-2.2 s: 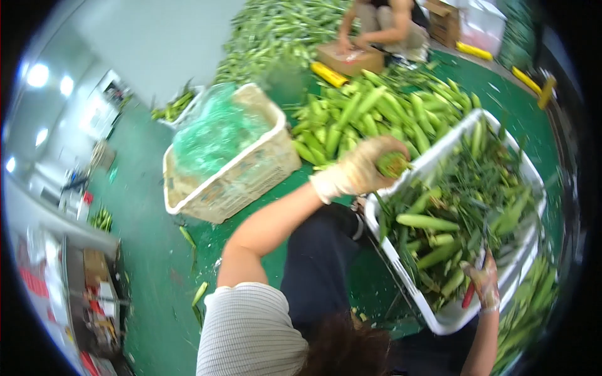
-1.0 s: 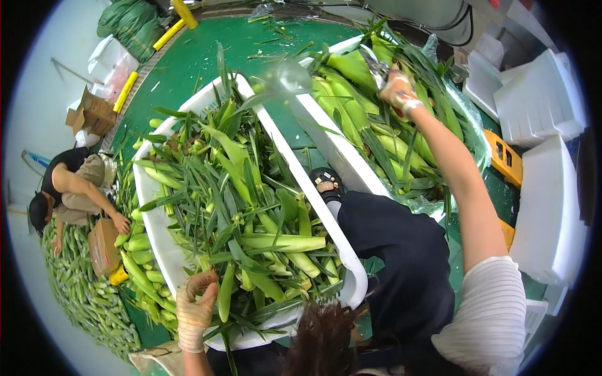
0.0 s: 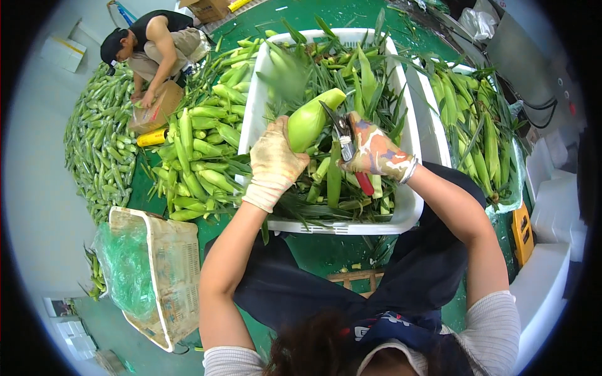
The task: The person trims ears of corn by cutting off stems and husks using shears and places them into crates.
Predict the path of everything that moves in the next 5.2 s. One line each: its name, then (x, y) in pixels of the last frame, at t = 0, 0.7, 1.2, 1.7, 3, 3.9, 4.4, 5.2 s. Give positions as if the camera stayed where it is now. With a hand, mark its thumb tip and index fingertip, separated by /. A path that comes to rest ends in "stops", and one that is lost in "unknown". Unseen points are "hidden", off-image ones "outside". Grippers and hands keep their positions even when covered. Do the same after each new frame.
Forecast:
red-handled pruning shears: (347, 146) (359, 153) (352, 140) (349, 109) (362, 149) (344, 157) (352, 154) (493, 127)
green ear of corn: (309, 122) (303, 121) (260, 157) (279, 142) (258, 119) (270, 147) (266, 163) (166, 121)
left hand: (301, 150)/(286, 120) (259, 103)/(271, 107) (211, 104)/(220, 118) (245, 94)/(252, 115) (233, 103)/(245, 101) (287, 138)/(275, 125) (282, 170)/(279, 143) (161, 115)/(165, 113)
right hand: (341, 160)/(349, 126) (347, 160)/(355, 135) (339, 148)/(354, 122) (323, 122)/(330, 106) (339, 164)/(345, 134) (335, 181)/(343, 146) (344, 182)/(344, 170) (486, 130)/(493, 131)

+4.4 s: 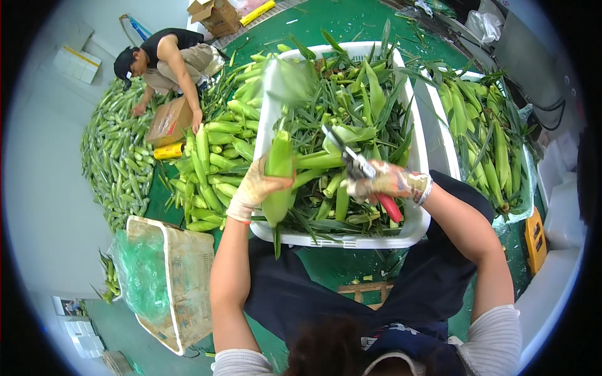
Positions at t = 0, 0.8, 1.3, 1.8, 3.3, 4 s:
red-handled pruning shears: (360, 167) (504, 133) (511, 145) (502, 168) (435, 130) (364, 120)
green ear of corn: (278, 177) (185, 133) (240, 157) hidden hidden hidden
bunch of loose corn husks: (343, 141) (343, 141) (369, 169) (290, 71) hidden hidden
green ear of corn: hidden hidden hidden (487, 146) (409, 139) (350, 152)
left hand: (294, 183)/(291, 157) (180, 128)/(183, 126) (357, 188)/(362, 151) (291, 96)/(280, 87) (364, 134)/(363, 121) (306, 114)/(304, 105)
right hand: (352, 194)/(353, 183) (497, 137)/(504, 138) (507, 144)/(515, 138) (507, 155)/(499, 144) (415, 132)/(414, 125) (350, 139)/(339, 136)

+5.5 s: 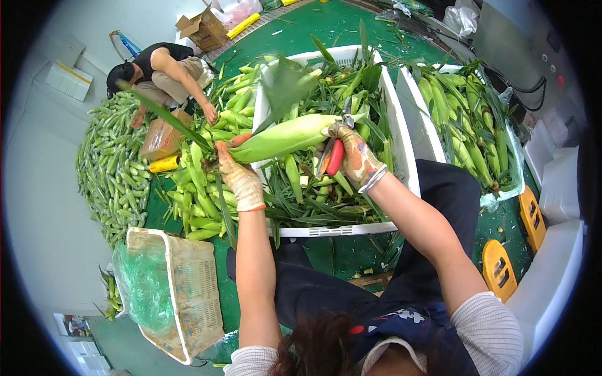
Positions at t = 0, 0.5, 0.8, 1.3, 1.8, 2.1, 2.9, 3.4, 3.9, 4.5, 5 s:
red-handled pruning shears: (340, 133) (349, 148) (339, 164) (363, 184) (378, 172) (448, 113) (392, 70) (320, 202) (354, 171) (347, 149) (340, 155)
green ear of corn: (285, 137) (276, 167) (317, 160) (297, 174) (233, 157) (197, 146) hidden hidden hidden hidden hidden
green ear of corn: hidden hidden hidden hidden hidden hidden (346, 109) (243, 148) (261, 157) (298, 161) (301, 149)
left hand: (212, 144)/(237, 138) (236, 117)/(253, 136) (315, 132)/(296, 120) (319, 170)/(301, 152) (212, 137)/(221, 137) (175, 149)/(177, 153) (363, 123)/(351, 106) (192, 143)/(204, 143) (217, 133)/(229, 133) (281, 130)/(280, 135) (306, 160)/(287, 147)
right hand: (328, 130)/(323, 131) (340, 159)/(356, 137) (322, 180)/(329, 153) (349, 189)/(345, 165) (378, 183)/(377, 190) (434, 119)/(444, 120) (395, 108)/(383, 97) (302, 216)/(316, 190) (335, 185)/(341, 178) (339, 159)/(345, 142) (333, 172)/(334, 151)

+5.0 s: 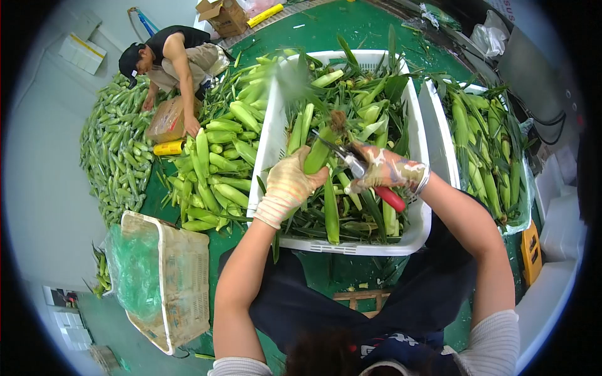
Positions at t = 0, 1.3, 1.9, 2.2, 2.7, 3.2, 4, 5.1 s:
red-handled pruning shears: (359, 168) (466, 139) (351, 198) (311, 191) (363, 188) (363, 182) (354, 166) (425, 152)
green ear of corn: hidden (404, 163) (256, 124) (265, 141) (275, 139) (289, 165) (290, 149) (244, 132)
left hand: (322, 169)/(302, 151) (395, 188)/(396, 155) (212, 107)/(229, 98) (223, 125)/(237, 121) (235, 120)/(245, 120) (237, 123)/(254, 122) (303, 164)/(285, 143) (258, 149)/(251, 125)
right hand: (350, 187)/(353, 164) (454, 168)/(454, 128) (336, 222)/(357, 182) (290, 202)/(316, 178) (338, 195)/(356, 180) (343, 198)/(344, 181) (351, 190)/(358, 161) (406, 163)/(411, 148)

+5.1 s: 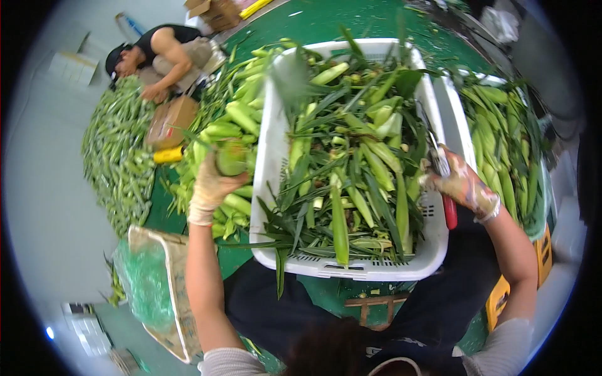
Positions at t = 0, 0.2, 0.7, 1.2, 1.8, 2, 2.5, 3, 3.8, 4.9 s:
red-handled pruning shears: (441, 167) (379, 191) (353, 212) (375, 186) (370, 177) (421, 137) (479, 134) (517, 151) (346, 160) (356, 213)
green ear of corn: (230, 158) (263, 177) (309, 189) (294, 193) (322, 220) (265, 157) (205, 125) (240, 131) hidden hidden
green ear of corn: hidden hidden hidden hidden hidden hidden hidden (487, 120) (234, 172) (318, 204)
left hand: (250, 173)/(239, 146) (274, 192)/(265, 158) (317, 203)/(311, 170) (309, 205)/(296, 169) (340, 226)/(346, 198) (252, 155)/(247, 142) (186, 131)/(191, 131) (311, 164)/(314, 157) (182, 172)/(201, 156) (319, 172)/(312, 156)
right hand: (420, 182)/(425, 160) (366, 217)/(373, 184) (354, 215)/(365, 187) (347, 212)/(351, 196) (346, 204)/(342, 191) (400, 162)/(401, 155) (484, 146)/(489, 135) (510, 151)/(506, 149) (337, 163)/(343, 148) (341, 238)/(338, 212)

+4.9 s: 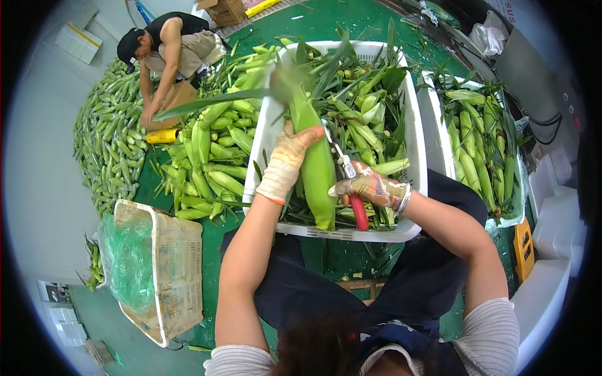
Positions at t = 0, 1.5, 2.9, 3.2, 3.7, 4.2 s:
red-handled pruning shears: (348, 171) (489, 154) (480, 144) (422, 129) (365, 142) (358, 176)
green ear of corn: (315, 160) (191, 112) hidden hidden hidden hidden
green ear of corn: hidden (476, 167) (441, 93) (359, 75) (301, 147) (281, 118)
left hand: (320, 127)/(313, 119) (169, 99)/(177, 103) (379, 215)/(380, 212) (369, 166)/(368, 150) (259, 109)/(265, 111) (225, 110)/(242, 108)
right hand: (335, 191)/(332, 172) (479, 157)/(485, 158) (461, 150)/(474, 123) (401, 135)/(417, 102) (350, 157)/(357, 140) (342, 189)/(358, 164)

